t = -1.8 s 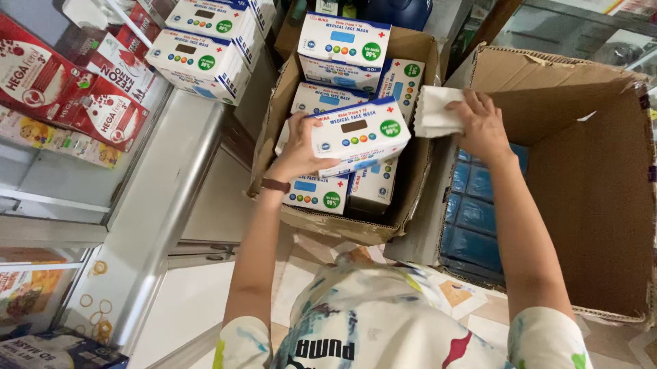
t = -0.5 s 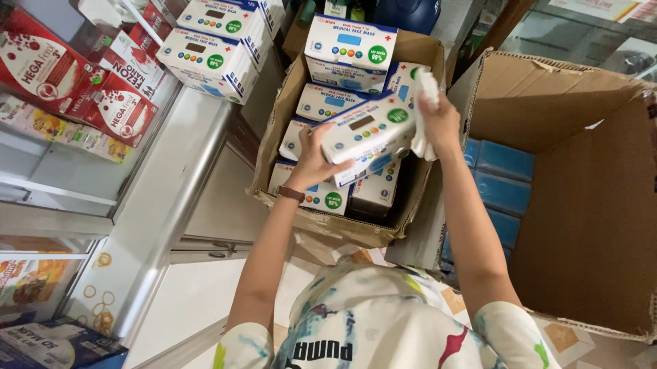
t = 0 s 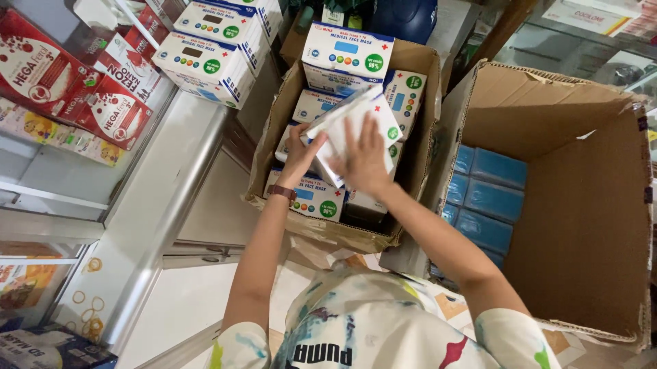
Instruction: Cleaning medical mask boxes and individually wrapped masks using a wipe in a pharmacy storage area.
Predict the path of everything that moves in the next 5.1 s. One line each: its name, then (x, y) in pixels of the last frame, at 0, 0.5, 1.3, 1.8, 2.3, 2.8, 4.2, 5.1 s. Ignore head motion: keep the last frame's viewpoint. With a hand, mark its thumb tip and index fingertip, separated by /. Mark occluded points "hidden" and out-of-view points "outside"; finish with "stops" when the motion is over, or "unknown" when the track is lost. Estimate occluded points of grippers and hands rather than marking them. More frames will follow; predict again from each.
white medical face mask box: (354, 131) (352, 128) (338, 141) (334, 118) (333, 102) (330, 103) (360, 136) (353, 144)
white wipe: (344, 144) (337, 143) (422, 110) (414, 102) (330, 153) (344, 185) (440, 105) (433, 168)
left hand: (323, 137)/(306, 126) (312, 131)/(303, 126) (283, 131)/(291, 108) (275, 118)/(300, 113) (272, 117)/(303, 110) (277, 119)/(289, 118) (309, 113)/(295, 107) (321, 134)/(313, 98)
right hand: (328, 159)/(349, 117) (340, 172)/(330, 139) (426, 129)/(427, 95) (416, 103)/(415, 86) (336, 173)/(304, 160) (359, 193)/(332, 177) (453, 113)/(448, 81) (416, 142)/(418, 141)

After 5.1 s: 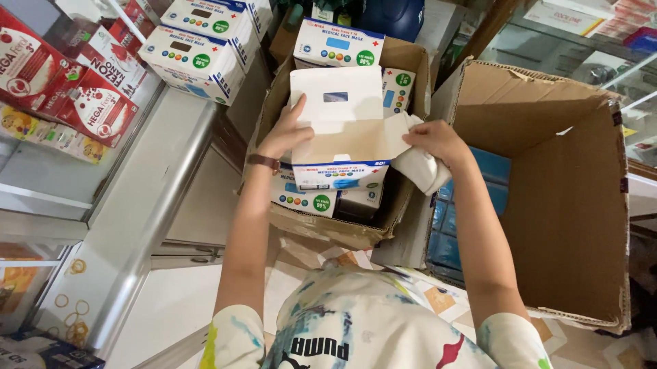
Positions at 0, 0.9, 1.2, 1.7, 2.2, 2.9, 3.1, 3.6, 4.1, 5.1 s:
white medical face mask box: (344, 141) (339, 144) (344, 135) (345, 129) (342, 123) stops
white wipe: (423, 164) (409, 164) (407, 157) (414, 148) (464, 139) (603, 211) (598, 234) (583, 241) (573, 253) (456, 162)
plastic-wrapped blue mask pack: (446, 185) (446, 185) (446, 185) (446, 185) (446, 185) (446, 185) (446, 185) (446, 185) (456, 170) outside
left hand: (311, 132)/(303, 96) (300, 136)/(285, 103) (295, 127)/(315, 95) (309, 126)/(309, 99) (428, 173)/(427, 132) (534, 209)/(552, 180) (492, 185)/(493, 166) (407, 192)/(404, 199) (407, 181)/(404, 184) (451, 110)/(484, 115)
right hand: (406, 139)/(408, 138) (390, 141)/(405, 155) (390, 141)/(408, 149) (389, 127)/(412, 143) (467, 146)/(510, 108) (599, 212)/(593, 196) (606, 230)/(594, 223) (590, 237)/(578, 225) (580, 249)/(569, 239) (445, 192)/(465, 157)

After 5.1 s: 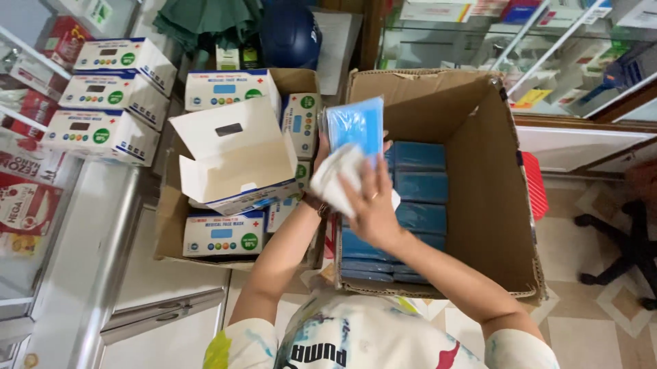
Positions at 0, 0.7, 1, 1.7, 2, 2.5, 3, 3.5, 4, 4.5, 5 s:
white medical face mask box: (238, 164) (238, 164) (238, 164) (238, 164) (238, 164) (238, 164) (238, 164) (238, 164) (238, 164) (238, 164) (252, 164)
white wipe: (344, 179) (352, 156) (365, 176) (366, 180) (352, 186) (376, 142) (409, 166) (401, 176) (399, 179) (399, 181) (395, 186)
plastic-wrapped blue mask pack: (355, 138) (336, 159) (340, 153) (341, 149) (354, 154) (357, 165) (321, 147) (252, 157) (247, 165) (263, 172) (259, 170)
left hand: (326, 131)/(367, 125) (324, 144)/(361, 136) (336, 149)/(362, 142) (344, 155)/(362, 152) (332, 147)/(365, 147) (351, 161)/(365, 145) (318, 162)/(316, 130) (255, 160)/(255, 145) (261, 154)/(265, 155) (277, 172)/(274, 160) (286, 205)/(282, 192)
right hand: (347, 208)/(345, 175) (337, 188)/(357, 144) (347, 214)/(366, 168) (382, 203)/(365, 181) (372, 207)/(340, 182) (389, 173)/(377, 137) (407, 166)/(410, 152) (400, 173)/(401, 161) (396, 177)/(396, 167) (395, 179)/(396, 168) (392, 182)/(393, 169)

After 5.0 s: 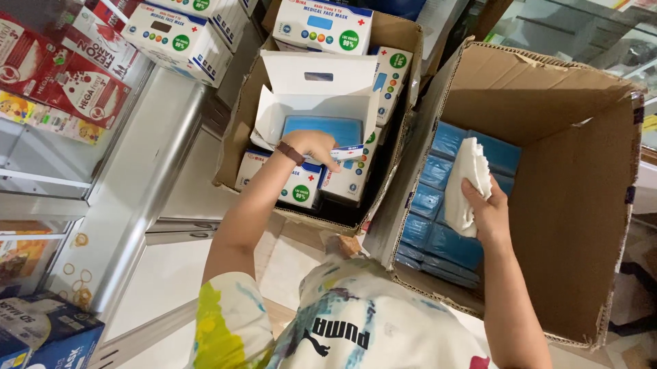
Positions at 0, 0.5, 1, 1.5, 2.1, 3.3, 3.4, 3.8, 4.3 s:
white wipe: (467, 187) (464, 187) (535, 204) (555, 242) (553, 236) (543, 218) (543, 189) (432, 175) (463, 113)
plastic-wrapped blue mask pack: (427, 201) (427, 201) (427, 201) (427, 201) (427, 201) (499, 147) (475, 147) (451, 139) (445, 157)
left hand: (338, 172)/(334, 157) (338, 151)/(332, 146) (391, 141)/(396, 112) (498, 185)/(500, 179) (412, 180)/(419, 171) (490, 149)/(497, 136) (463, 147)/(472, 142) (432, 122)/(458, 127) (426, 124)/(447, 112)
right hand: (465, 182)/(469, 167) (462, 183)/(465, 168) (536, 204)/(539, 192) (551, 241)/(564, 230) (546, 240)/(563, 227) (540, 222)/(547, 206) (528, 200)/(553, 177) (418, 203)/(421, 167) (442, 144)/(457, 100)

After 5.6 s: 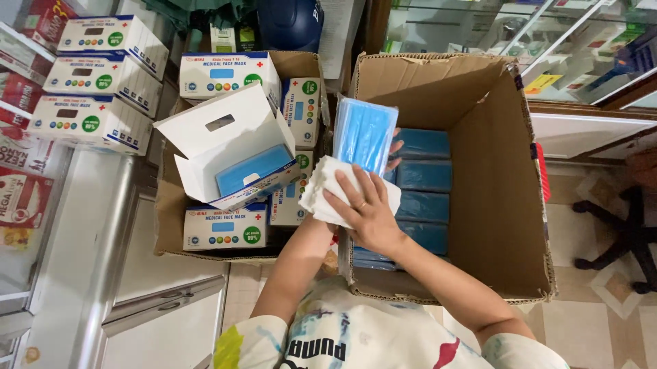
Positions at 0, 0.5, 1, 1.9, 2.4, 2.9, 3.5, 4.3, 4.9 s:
white medical face mask box: (236, 159) (236, 159) (236, 159) (236, 159) (236, 159) (236, 159) (236, 159) (236, 159) (250, 158)
white wipe: (344, 193) (375, 135) (417, 152) (391, 168) (388, 171) (382, 175) stops
plastic-wrapped blue mask pack: (363, 149) (355, 163) (363, 168) (214, 163) (234, 166) (218, 176) (227, 175) (224, 183) (190, 198)
left hand: (353, 128)/(383, 123) (358, 142)/(390, 132) (362, 139)/(370, 109) (248, 138)/(251, 119) (259, 141)/(260, 132) (260, 162)/(259, 144) (245, 168)/(255, 146) (249, 170)/(257, 154) (282, 183)/(278, 161)
right hand: (349, 221)/(327, 192) (376, 172)/(373, 133) (403, 159)/(410, 142) (384, 170)/(388, 154) (381, 172)/(383, 156) (375, 177)/(377, 160) stops

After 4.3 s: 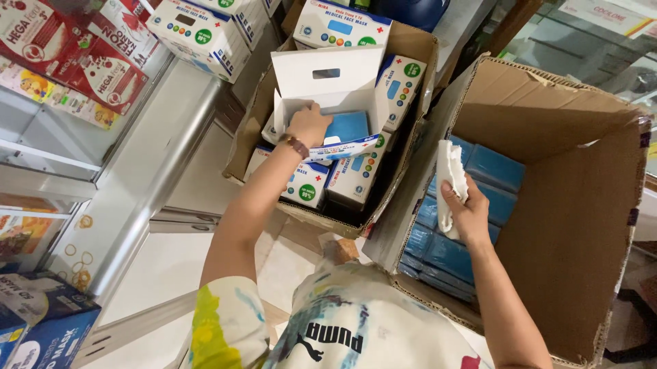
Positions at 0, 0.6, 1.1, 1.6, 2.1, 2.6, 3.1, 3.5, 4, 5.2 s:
white medical face mask box: (328, 115) (332, 119) (335, 144) (335, 128) (330, 118) (329, 120) (331, 124) (332, 122) (330, 119) (329, 111)
plastic-wrapped blue mask pack: (337, 127) (354, 121) stops
left hand: (318, 131)/(331, 118) (347, 154)/(350, 132) (339, 174)/(359, 164) (359, 155)/(357, 141) (328, 112)/(333, 103) (327, 120)/(334, 106) (330, 116)/(329, 103) (330, 117)/(330, 102) (330, 126)/(340, 117) (383, 126)/(382, 101)

